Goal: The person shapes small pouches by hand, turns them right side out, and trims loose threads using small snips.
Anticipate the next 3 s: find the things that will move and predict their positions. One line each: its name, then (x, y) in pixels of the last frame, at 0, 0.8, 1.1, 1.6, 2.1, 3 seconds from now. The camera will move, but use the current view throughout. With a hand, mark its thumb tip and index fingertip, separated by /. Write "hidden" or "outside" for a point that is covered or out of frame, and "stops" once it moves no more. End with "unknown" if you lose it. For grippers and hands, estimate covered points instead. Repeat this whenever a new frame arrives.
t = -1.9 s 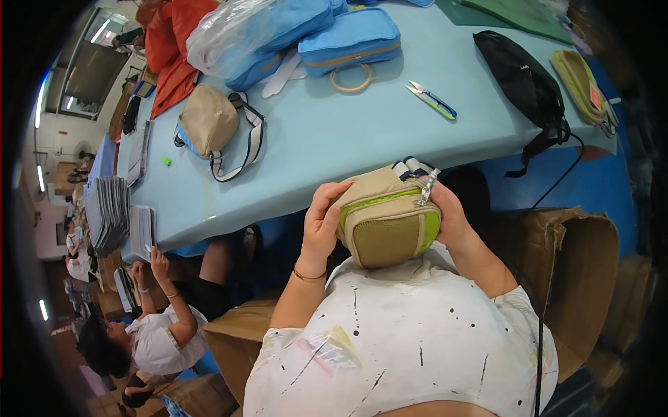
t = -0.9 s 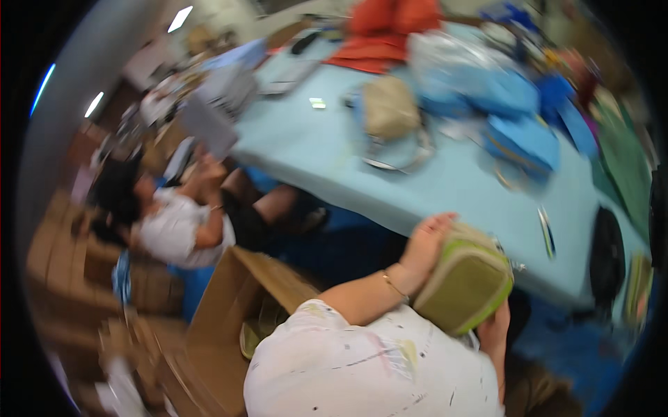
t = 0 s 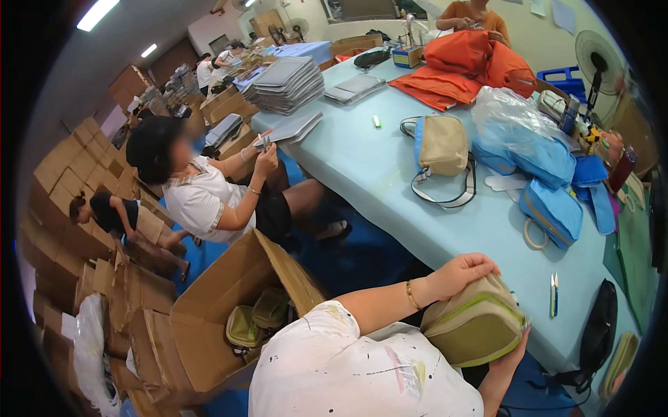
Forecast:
khaki and lime green zippered pouch: (474, 321) (472, 319) (467, 303) (453, 314) (441, 313) (429, 291)
left hand: (489, 264)/(496, 270) (486, 257)/(493, 263) (467, 236)/(473, 236) unknown
right hand: (524, 327)/(511, 313) (507, 347)/(494, 328) (491, 333)/(481, 322) (474, 330)/(463, 325) (490, 329)/(473, 313) (470, 306)/(458, 300)

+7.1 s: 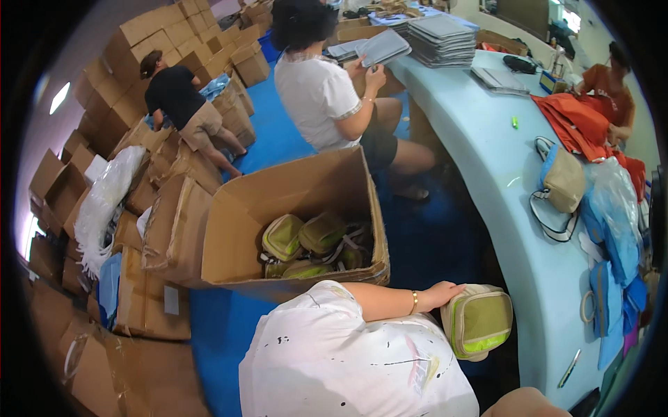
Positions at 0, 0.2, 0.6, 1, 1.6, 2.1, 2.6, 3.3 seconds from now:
khaki and lime green zippered pouch: (478, 321) (474, 320) (473, 318) (471, 317) (493, 295) (470, 320) (469, 314) (483, 309)
left hand: (466, 285)/(461, 299) (463, 286)/(459, 299) (460, 281)/(457, 295) (459, 289)/(445, 296) unknown

